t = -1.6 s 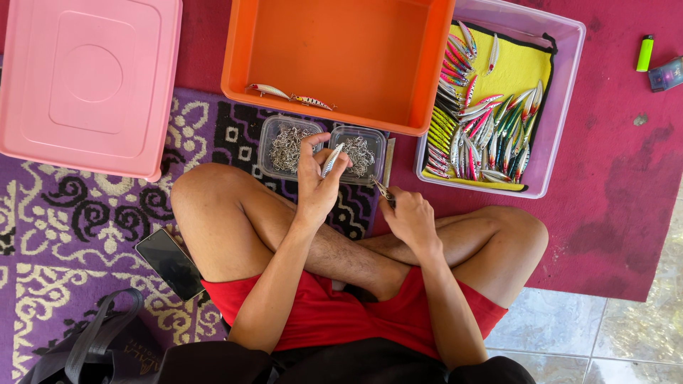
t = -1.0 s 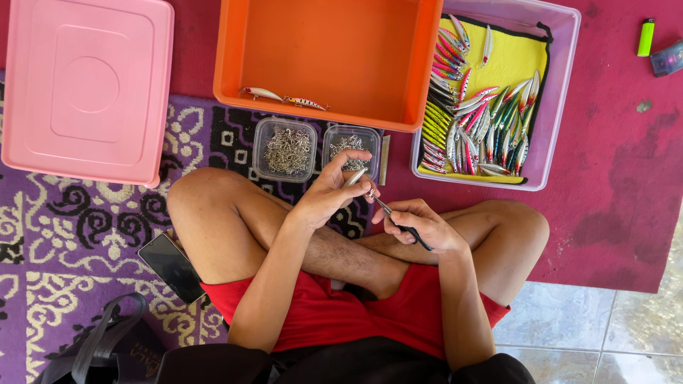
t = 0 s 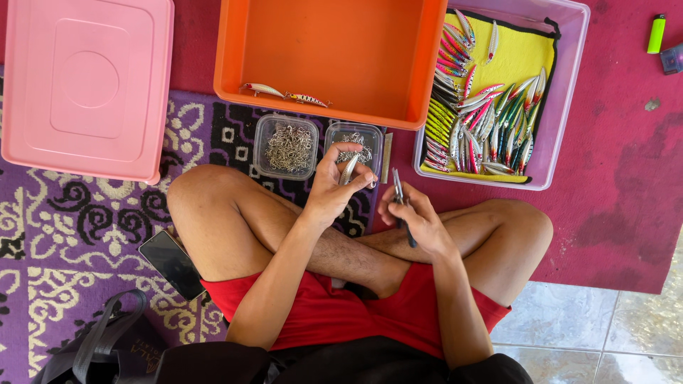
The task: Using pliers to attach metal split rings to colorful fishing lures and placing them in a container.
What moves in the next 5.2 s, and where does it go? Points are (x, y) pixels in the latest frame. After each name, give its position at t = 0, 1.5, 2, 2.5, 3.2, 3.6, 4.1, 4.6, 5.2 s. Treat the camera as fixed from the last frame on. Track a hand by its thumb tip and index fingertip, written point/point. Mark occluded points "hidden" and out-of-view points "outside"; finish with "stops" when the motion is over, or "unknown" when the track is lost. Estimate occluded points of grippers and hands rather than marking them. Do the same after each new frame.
black-handled pliers: (401, 202) (433, 195) (417, 189) (417, 189) (399, 209) (376, 208) (376, 203) (376, 202) (381, 217)
silver-white fishing lure: (349, 169) (368, 177) (370, 181) (370, 184) (355, 172) (352, 172) stops
small metal hook with split ring: (372, 183) (391, 194) (390, 194) (391, 197) (379, 182) (373, 173) (371, 172) (372, 174) (375, 177)
left hand: (372, 177)/(361, 149) (390, 192)/(387, 164) (390, 195)/(387, 166) (392, 199)/(390, 167) (375, 187)/(373, 157) (367, 178)/(363, 158) (368, 176)/(360, 156) (368, 177)/(360, 156) (371, 181)/(364, 155)
right hand: (383, 204)/(379, 199) (409, 192)/(416, 190) (395, 191)/(403, 188) (394, 192)/(403, 188) (394, 203)/(371, 201) (379, 205)/(354, 215) (375, 199)/(356, 218) (376, 197)/(359, 216) (387, 201)/(369, 230)

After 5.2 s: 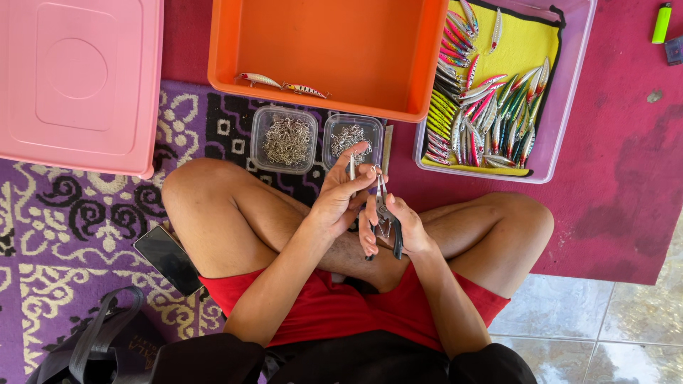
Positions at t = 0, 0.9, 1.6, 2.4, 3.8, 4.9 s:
black-handled pliers: (383, 210) (386, 211) (379, 197) (379, 197) (392, 197) (385, 205)
silver-white fishing lure: (352, 169) (352, 168) (352, 165) (352, 165) (363, 151) (374, 161)
small metal hook with split ring: (377, 170) (376, 167) (374, 166) (375, 167) (394, 157) (380, 173)
left hand: (374, 174)/(365, 147) (373, 172)/(363, 146) (371, 170)/(364, 150) (372, 169)/(364, 151) (364, 166)/(370, 154) (379, 184)/(383, 170)
right hand: (390, 194)/(372, 224) (395, 192)/(379, 223) (382, 193)/(361, 211) (381, 194)/(361, 212) (396, 177)/(373, 193) (385, 190)/(378, 220)

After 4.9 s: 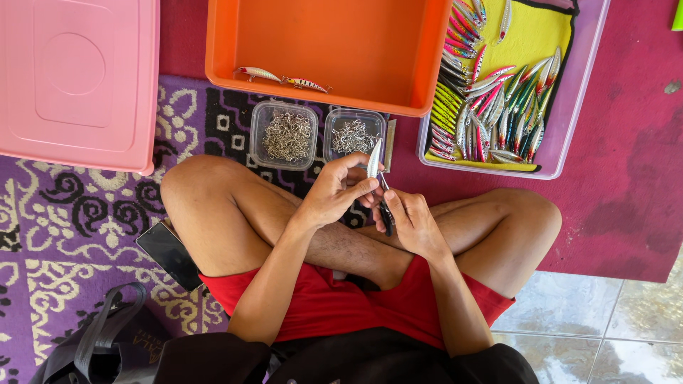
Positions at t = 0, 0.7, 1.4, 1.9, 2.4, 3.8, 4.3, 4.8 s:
silver-white fishing lure: (375, 159) (378, 160) (374, 162) (372, 159) (373, 159) (360, 159) (366, 156) (367, 154)
left hand: (379, 182)/(383, 168) (385, 185)/(384, 168) (378, 183)/(380, 172) (378, 180)/(381, 165) (380, 180)/(382, 168) (369, 180)/(363, 157) (362, 179)/(367, 156) (367, 177)/(368, 157)
right hand: (386, 188)/(378, 219) (389, 188)/(381, 220) (391, 191)/(395, 219) (384, 193)/(388, 200) (390, 189)/(374, 222) (391, 187)/(373, 197) (385, 190)/(363, 204) (381, 188)/(362, 207)

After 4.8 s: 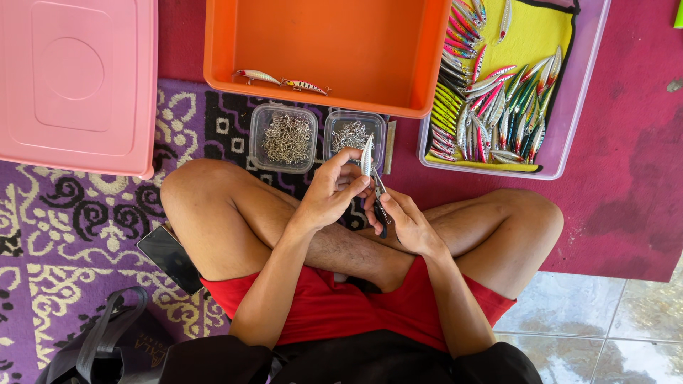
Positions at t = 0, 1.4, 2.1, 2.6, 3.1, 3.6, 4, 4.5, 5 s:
right hand: (382, 190)/(363, 209) (385, 192)/(362, 207) (385, 191)/(362, 212) (387, 191)/(371, 215) (387, 189)/(370, 214) (379, 194)/(380, 204) (386, 187)/(369, 212) (381, 181)/(370, 219) (382, 181)/(368, 208)

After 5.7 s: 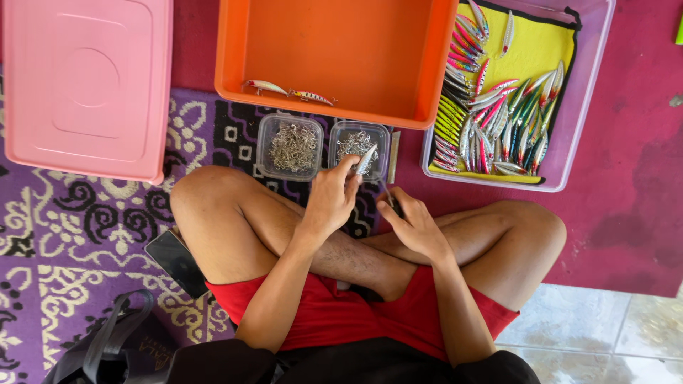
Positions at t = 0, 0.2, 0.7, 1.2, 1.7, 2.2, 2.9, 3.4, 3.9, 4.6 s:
black-handled pliers: (392, 201) (395, 200) (400, 194) (398, 191) (400, 193) (400, 193) (401, 193) (455, 173) (527, 35) (397, 180)
silver-white fishing lure: (365, 161) (330, 118) (297, 82) (273, 80) (275, 76) (276, 83) (273, 91) (270, 84) stops
left hand: (360, 179)/(365, 164) (315, 136)/(317, 123) (282, 79)/(285, 77) (252, 73)/(260, 75) (270, 72)/(273, 69) (270, 81)/(276, 79) (269, 91)/(274, 86) (273, 92)/(283, 83) (341, 119)/(340, 96) (387, 189)/(390, 171)
right hand: (376, 200)/(379, 208) (388, 199)/(389, 205) (387, 193)/(386, 198) (386, 191)/(384, 198) (387, 192)/(387, 198) (387, 193)/(387, 196) (387, 192)/(386, 197) (438, 183)/(430, 175) (506, 45)/(525, 40) (376, 193)/(382, 182)

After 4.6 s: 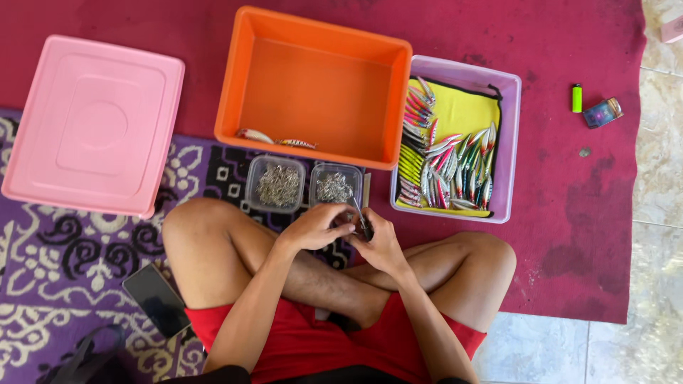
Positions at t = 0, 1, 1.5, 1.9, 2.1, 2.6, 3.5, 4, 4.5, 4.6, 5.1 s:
black-handled pliers: (364, 224) (360, 226) (361, 239) (364, 249) (364, 239) (373, 256) (368, 246) (387, 221) stops
silver fishing lure with red head: hidden (320, 199) (324, 203) (325, 205) (324, 209) (328, 215) (331, 220) (335, 217) (337, 217) stops
small metal hook with split ring: hidden (348, 212) (351, 224) (352, 226) (354, 224) (348, 220) (351, 224) (362, 226) (364, 229) stops
left hand: (355, 229)/(357, 215) (318, 202)/(330, 192) (333, 205)/(333, 196) (334, 206)/(334, 198) (334, 210)/(334, 200) (341, 223)/(351, 202) (349, 225)/(344, 205) (358, 230)/(350, 210) (359, 227)/(351, 208) (361, 227)/(352, 209) (361, 231)/(356, 213)
right hand: (347, 235)/(352, 226) (355, 231)/(366, 233) (354, 237)/(353, 249) (358, 236)/(352, 251) (357, 234)/(357, 248) (367, 242)/(357, 255) (360, 244)/(355, 253) (365, 229)/(371, 223) (371, 229)/(375, 225) stops

